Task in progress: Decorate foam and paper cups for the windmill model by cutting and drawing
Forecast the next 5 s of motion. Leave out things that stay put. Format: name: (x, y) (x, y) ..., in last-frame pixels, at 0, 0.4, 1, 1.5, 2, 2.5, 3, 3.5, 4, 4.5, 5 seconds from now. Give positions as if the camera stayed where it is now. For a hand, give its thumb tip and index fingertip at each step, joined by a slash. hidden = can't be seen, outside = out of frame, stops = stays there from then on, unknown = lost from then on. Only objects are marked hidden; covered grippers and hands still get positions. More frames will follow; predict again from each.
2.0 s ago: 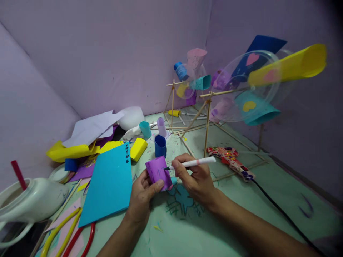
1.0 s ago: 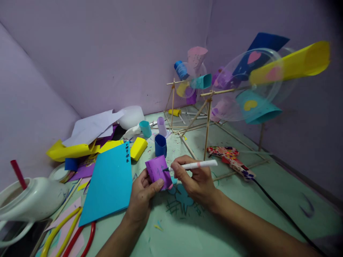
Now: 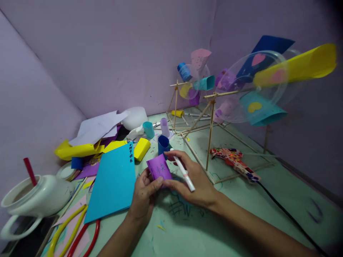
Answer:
white marker pen: (184, 173) (179, 171) (201, 160) (196, 164) (197, 164) (193, 168) (195, 167) (193, 166) (193, 169) (195, 165) (203, 156)
right hand: (166, 180)/(166, 155) (163, 181)/(166, 155) (186, 158)/(179, 164) (178, 164)/(175, 170) (178, 163)/(175, 169) (176, 169)/(174, 176) (177, 167)/(174, 172) (177, 167)/(175, 177) (177, 170)/(174, 178) (179, 165)/(176, 173) (188, 150)/(182, 144)

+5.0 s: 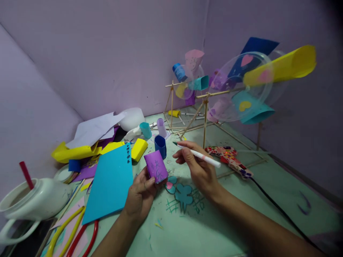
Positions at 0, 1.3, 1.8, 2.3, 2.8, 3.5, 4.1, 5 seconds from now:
purple paper cup: (156, 166) (154, 173) (166, 175) (152, 165) (162, 168) (158, 171) (153, 169) (152, 169)
white marker pen: (197, 154) (186, 161) (192, 162) (187, 155) (177, 167) (174, 169) (184, 159) (171, 161)
left hand: (156, 176)/(156, 161) (155, 175)/(162, 178) (161, 182)/(155, 165) (147, 173)/(155, 167) (152, 172)/(155, 161) (159, 180)/(157, 163) (150, 177)/(151, 163) (149, 176)/(151, 162)
right hand: (183, 149)/(177, 144) (169, 169)/(170, 151) (172, 166)/(173, 154) (172, 165)/(175, 146) (166, 187)/(162, 150) (165, 191)/(158, 154) (173, 160)/(172, 145) (185, 159)/(173, 154)

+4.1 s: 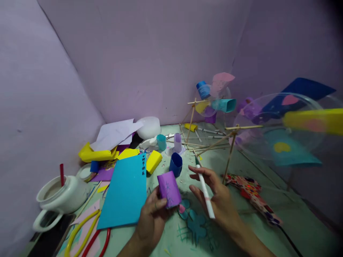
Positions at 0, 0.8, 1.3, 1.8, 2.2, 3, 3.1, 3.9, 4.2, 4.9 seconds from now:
purple paper cup: (169, 189) (168, 188) (168, 185) (156, 177) (164, 186) (144, 177) (142, 176) (155, 181) stops
white marker pen: (204, 187) (189, 185) stops
dark blue foam cup: (176, 164) (176, 164) (176, 164) (176, 164) (176, 164) (174, 165) (171, 168) (170, 174) (170, 174) (172, 176)
left hand: (167, 199)/(168, 182) (166, 197)/(167, 179) (166, 193)/(167, 179) (154, 183)/(152, 174) (166, 199)/(162, 178) unknown
right hand: (192, 185)/(192, 169) (204, 186)/(192, 177) unknown

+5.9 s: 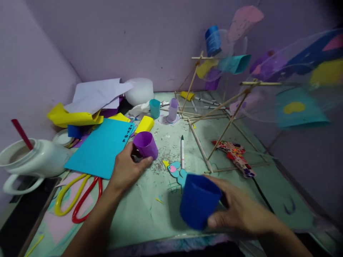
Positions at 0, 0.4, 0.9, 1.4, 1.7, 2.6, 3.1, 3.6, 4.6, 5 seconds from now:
purple paper cup: (146, 146) (141, 142) (141, 143) (146, 148) (144, 147) (155, 183) (159, 183) (160, 181) (165, 182) (165, 182)
dark blue foam cup: (199, 201) (177, 177) (187, 159) (186, 159) (182, 159) (185, 173) (180, 179) (180, 179) (182, 182) (181, 183)
left hand: (152, 156)/(144, 144) (150, 151)/(140, 142) (149, 152)/(140, 144) (153, 159)/(145, 145) (144, 157)/(145, 141) (159, 193)/(154, 171) (161, 196)/(156, 176) (163, 196)/(159, 186) stops
right hand: (203, 225)/(189, 181) (180, 198)/(171, 173) (183, 172)/(181, 151) (182, 169)/(185, 153) (179, 174)/(183, 152) (178, 191)/(176, 163) (175, 198)/(175, 175) (175, 198)/(176, 177) (174, 201)/(178, 168) (168, 196)/(178, 165)

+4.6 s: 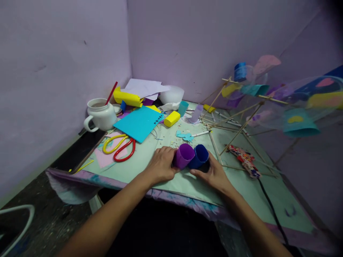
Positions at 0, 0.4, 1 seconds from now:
purple paper cup: (184, 156) (184, 156) (171, 134)
left hand: (180, 167)/(179, 158) (181, 166)/(180, 157) (170, 138)/(165, 124)
right hand: (189, 169)/(196, 149) (187, 161)/(197, 146) (203, 146)/(197, 143)

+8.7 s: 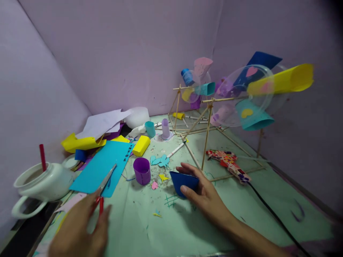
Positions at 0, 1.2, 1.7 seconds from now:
purple paper cup: (142, 171) (142, 171) (145, 182)
dark blue foam cup: (184, 184) (188, 178) (183, 184)
left hand: (113, 208)/(108, 194) (148, 182)/(138, 168) (155, 190)/(145, 171)
right hand: (180, 186)/(180, 165) (182, 186)/(181, 168) (178, 197)/(177, 171)

